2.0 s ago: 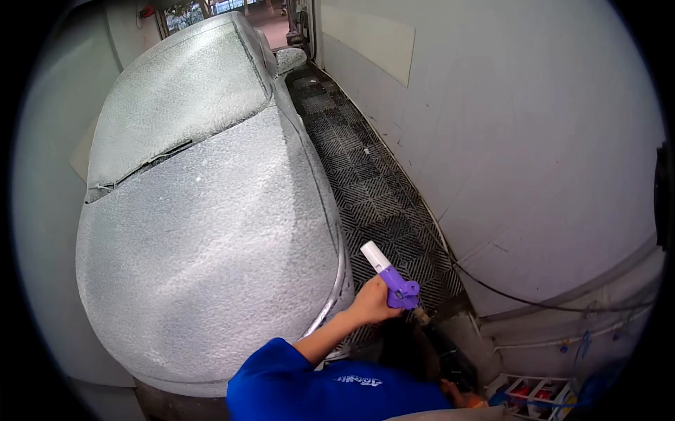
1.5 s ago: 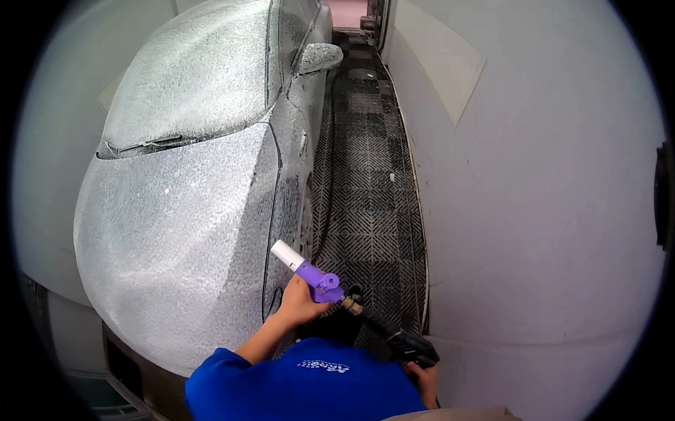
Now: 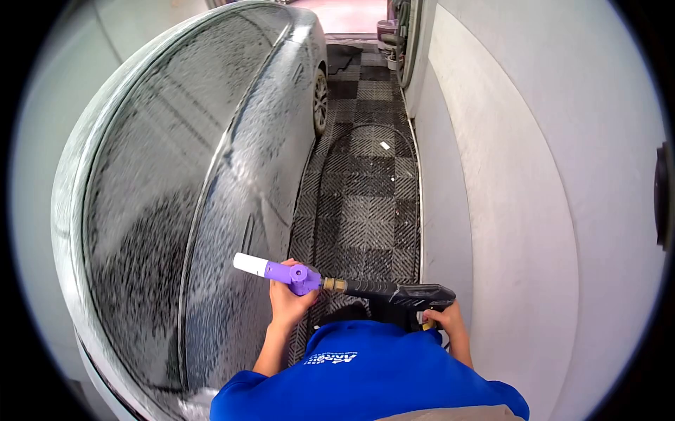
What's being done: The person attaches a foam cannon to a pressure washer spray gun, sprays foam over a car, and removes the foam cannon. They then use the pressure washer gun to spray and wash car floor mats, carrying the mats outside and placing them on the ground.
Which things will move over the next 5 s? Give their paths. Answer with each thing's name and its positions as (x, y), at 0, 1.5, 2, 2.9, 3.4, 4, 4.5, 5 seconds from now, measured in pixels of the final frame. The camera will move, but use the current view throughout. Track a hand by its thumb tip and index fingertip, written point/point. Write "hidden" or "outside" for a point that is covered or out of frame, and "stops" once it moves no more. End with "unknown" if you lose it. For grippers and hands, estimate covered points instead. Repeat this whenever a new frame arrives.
purple foam cannon with pink bottle: (295, 277) outside outside outside outside outside outside outside
black pressure washer spray gun: (411, 295) outside outside outside outside outside outside outside
black pressure hose: (320, 179) hidden hidden hidden outside outside outside outside
left hand: (318, 287)/(298, 268) outside outside outside outside outside outside outside
right hand: (425, 309)/(429, 305) outside outside outside outside outside outside outside

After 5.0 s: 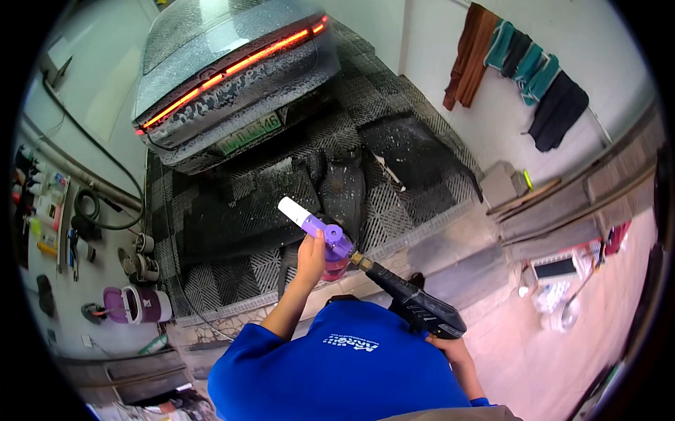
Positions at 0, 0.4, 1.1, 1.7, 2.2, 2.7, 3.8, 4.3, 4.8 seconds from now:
purple foam cannon with pink bottle: (331, 244) (427, 156) (438, 55) (460, 34) outside outside outside outside outside
black pressure washer spray gun: (420, 305) (510, 193) (490, 69) (497, 40) (479, 17) outside outside outside outside
black pressure hose: (200, 314) (357, 203) (380, 40) (433, 8) outside hidden hidden hidden hidden
left hand: (316, 229)/(328, 229) (408, 135)/(416, 141) (431, 42)/(435, 53) (453, 22)/(459, 31) outside outside outside outside outside
right hand: (428, 336)/(432, 333) (529, 207)/(525, 200) (502, 75)/(500, 75) (504, 46)/(505, 47) (488, 20)/(487, 21) outside outside outside outside

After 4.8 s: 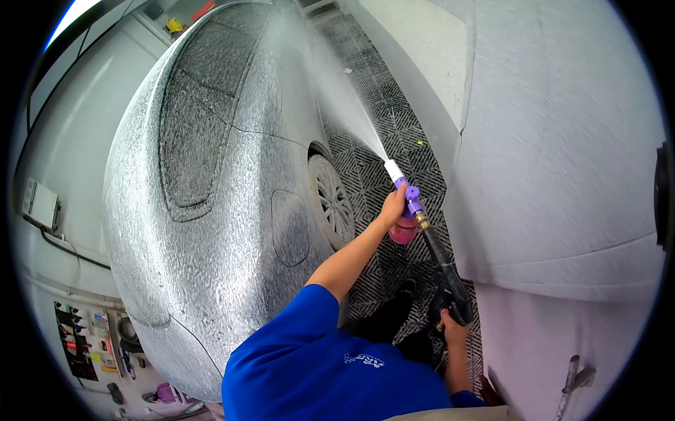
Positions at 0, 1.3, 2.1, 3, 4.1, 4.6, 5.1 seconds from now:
purple foam cannon with pink bottle: (407, 209) (236, 369) hidden hidden hidden hidden hidden
black pressure washer spray gun: (448, 284) outside hidden hidden hidden hidden hidden
left hand: (402, 182)/(410, 196) (190, 378)/(246, 380) unknown
right hand: (444, 309)/(443, 313) outside unknown

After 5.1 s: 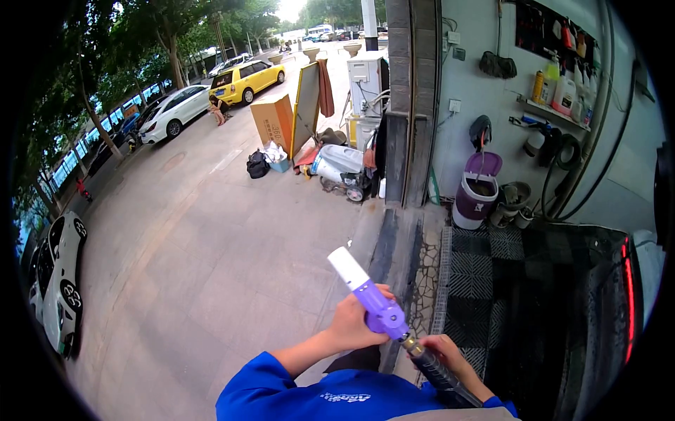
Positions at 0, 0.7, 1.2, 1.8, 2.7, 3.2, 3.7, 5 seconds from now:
purple foam cannon with pink bottle: (384, 314) (499, 155) (516, 115) (524, 44) (520, 43) (520, 43) hidden hidden
black pressure washer spray gun: (445, 379) (531, 177) (558, 148) (554, 120) (561, 113) (558, 107) (542, 103) (435, 129)
small black spray nozzle: hidden hidden hidden hidden (522, 2) (547, 66) (528, 96) (393, 123)
black pressure hose: hidden hidden (586, 124) (581, 112) (589, 112) (576, 102) (556, 94) hidden
left hand: (391, 322)/(386, 291) (507, 153)/(513, 139) (525, 105)/(522, 101) (532, 37)/(526, 36) (524, 8)/(522, 3) (545, 63)/(544, 60) (528, 95)/(527, 95) (429, 116)/(431, 122)
right hand: (437, 343)/(413, 352) (518, 155)/(510, 154) (551, 135)/(543, 132) (551, 111)/(542, 111) (558, 103)/(549, 103) (551, 100)/(546, 100) (534, 99)/(531, 100) (449, 133)/(440, 132)

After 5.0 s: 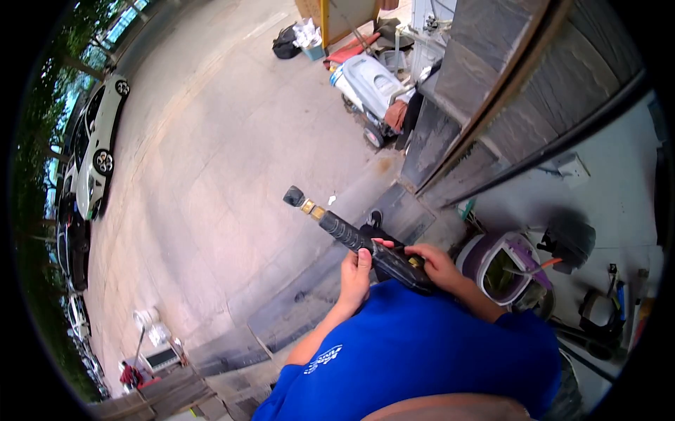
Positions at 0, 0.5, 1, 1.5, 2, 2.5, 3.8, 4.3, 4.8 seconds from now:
black pressure washer spray gun: (380, 256) (343, 49) (237, 27) (133, 91) (144, 82) (179, 60) (145, 201) (185, 333) (304, 419)
small black spray nozzle: (294, 196) outside (144, 63) (103, 105) (117, 92) (179, 65) (148, 217) (202, 352) (332, 414)
black pressure hose: hidden hidden (229, 91) (200, 66) (198, 36) (199, 19) (174, 143) (187, 243) (238, 345)
left hand: (364, 247)/(380, 239) (348, 36)/(357, 39) (263, 75)/(285, 78) (224, 73)/(222, 82) (237, 15)/(238, 20) (200, 9)/(199, 7) (200, 120)/(198, 116) (208, 200)/(204, 192) (241, 309)/(235, 302)
right hand: (424, 259)/(408, 246) (364, 72)/(377, 69) (233, 29)/(242, 29) (134, 92)/(137, 85) (145, 83)/(150, 82) (184, 55)/(184, 55) (141, 210)/(140, 207) (185, 330)/(182, 326) (295, 413)/(288, 411)

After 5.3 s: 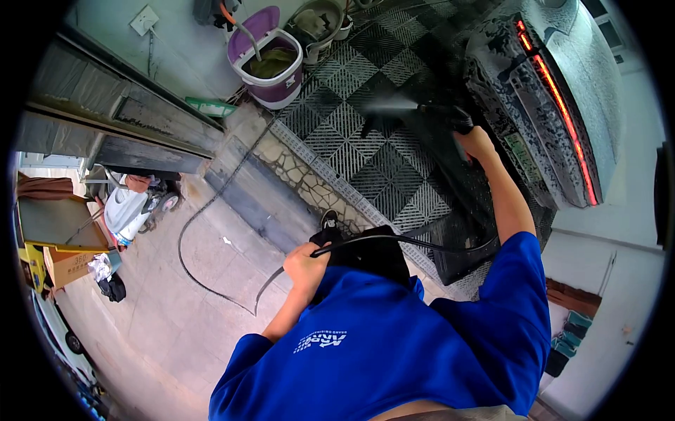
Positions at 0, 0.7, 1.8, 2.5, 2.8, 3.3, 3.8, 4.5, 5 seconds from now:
black pressure washer spray gun: (456, 121) (469, 89) (491, 100) (484, 80) (487, 79) (476, 114) (481, 108) (481, 72) (487, 73)
small black spray nozzle: (420, 106) (447, 79) (474, 81) (486, 64) (489, 63) (479, 105) (484, 99) (491, 67) (498, 69)
black pressure hose: (380, 238) (453, 145) (438, 71) (427, 33) (430, 38) (416, 31) (420, 25) (417, 1) (427, 5)
left hand: (328, 242)/(319, 251) (424, 136)/(423, 149) (397, 34)/(397, 36) (383, 14)/(385, 23) (370, 23)/(369, 35) (373, 7)/(378, 18) (370, 2)/(372, 11) (353, 4)/(361, 18) (372, 6)/(378, 16)
right hand: (456, 131)/(468, 145) (473, 94)/(483, 104) (488, 98)/(490, 102) (483, 76)/(482, 77) (483, 76)/(483, 77) (471, 108)/(472, 106) (478, 103)/(477, 102) (474, 64)/(475, 65) (480, 66)/(481, 66)

